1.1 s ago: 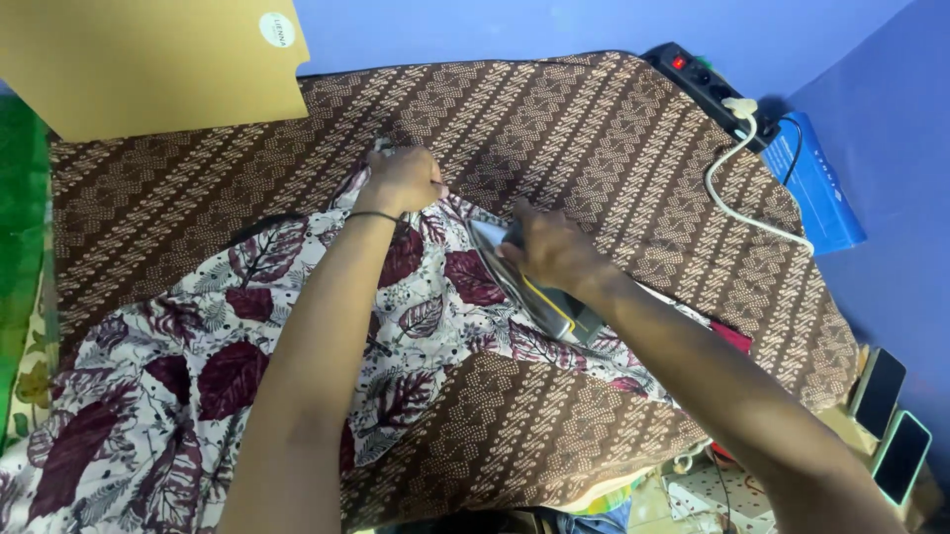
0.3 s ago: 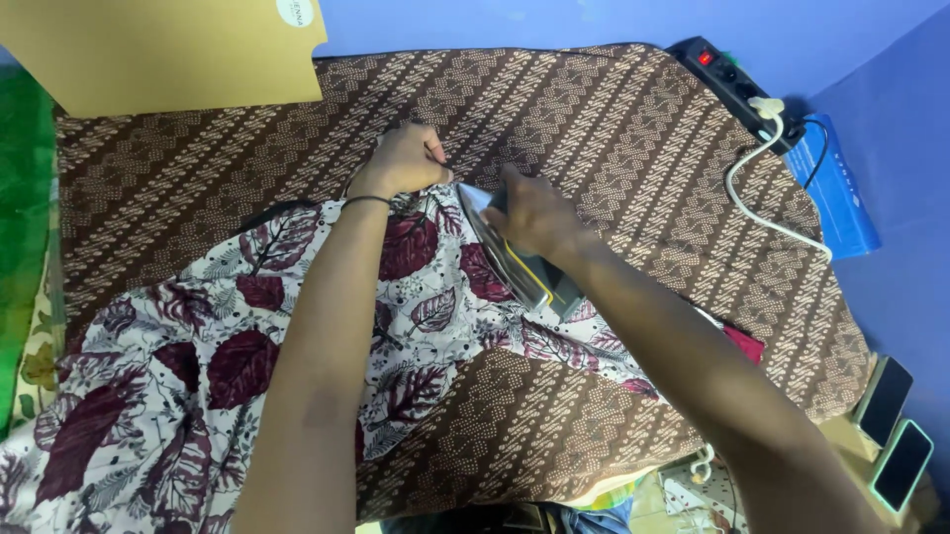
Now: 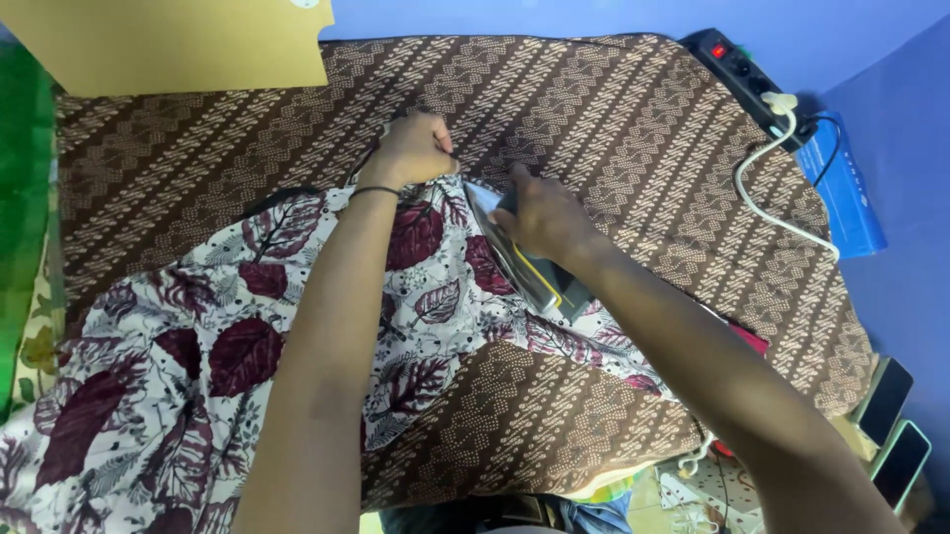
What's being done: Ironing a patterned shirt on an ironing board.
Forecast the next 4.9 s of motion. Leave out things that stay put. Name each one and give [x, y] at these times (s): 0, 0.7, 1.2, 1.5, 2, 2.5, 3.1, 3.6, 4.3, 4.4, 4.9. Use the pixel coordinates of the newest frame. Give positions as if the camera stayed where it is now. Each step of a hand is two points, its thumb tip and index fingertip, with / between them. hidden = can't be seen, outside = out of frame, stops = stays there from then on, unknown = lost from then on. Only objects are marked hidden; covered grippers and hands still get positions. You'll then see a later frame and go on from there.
silver and black clothes iron: [527, 251] [518, 256] [534, 299] [608, 337] [595, 346] [559, 320] [654, 370] [622, 343] [627, 343] [627, 337] [596, 346]
left hand: [451, 170]/[448, 157] [466, 178]/[460, 159] [454, 369]/[463, 350] [440, 366]/[474, 341] [447, 357]/[475, 341] [442, 340]/[470, 327] [439, 343]/[456, 340] [434, 341]/[446, 343] [465, 350]/[487, 338] [465, 343]/[486, 334] [454, 339]/[469, 332]
right hand: [493, 218]/[512, 185] [494, 212]/[510, 199] [505, 275]/[517, 241] [594, 325]/[603, 300] [586, 348]/[581, 319] [544, 317]/[536, 282] [633, 360]/[637, 337] [609, 335]/[613, 310] [614, 337]/[620, 313] [612, 332]/[618, 306] [583, 347]/[583, 322]

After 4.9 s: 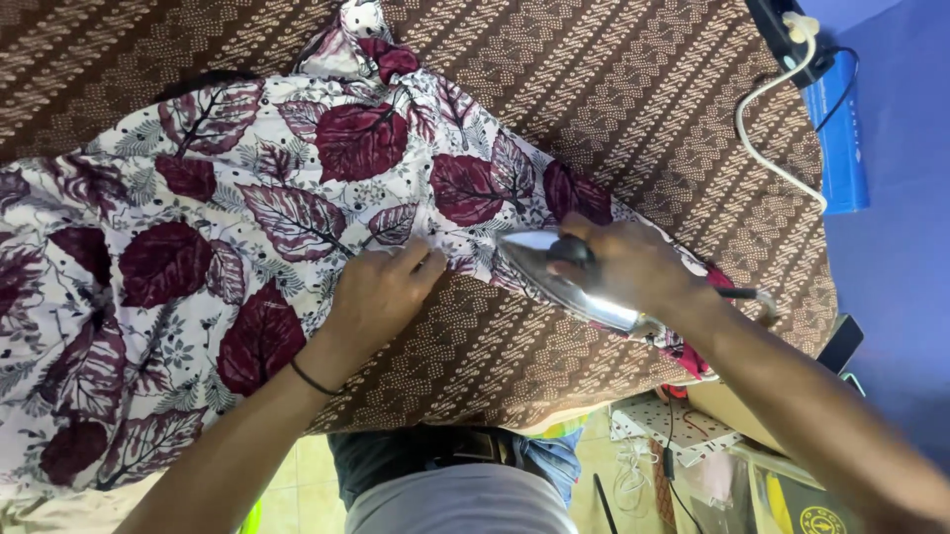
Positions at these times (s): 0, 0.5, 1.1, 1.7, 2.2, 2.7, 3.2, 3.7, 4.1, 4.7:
silver and black clothes iron: [573, 277] [541, 279] [589, 295] [551, 292] [536, 271] [599, 299] [575, 285] [618, 276] [616, 255] [578, 264]
left hand: [421, 259]/[437, 252] [413, 265]/[423, 264] [420, 264]/[423, 263] [413, 264]/[420, 261] [412, 262]/[417, 259] [406, 259]/[420, 251] [470, 252]/[499, 236] [526, 239]/[551, 220] [539, 267]/[533, 215] [498, 295]/[487, 183]
right hand: [559, 277]/[562, 251] [530, 287]/[515, 252] [579, 298]/[569, 269] [544, 299]/[536, 269] [526, 273]/[525, 241] [590, 297]/[589, 272] [565, 287]/[569, 259] [605, 260]/[618, 233] [602, 240]/[614, 212] [570, 243]/[578, 220]

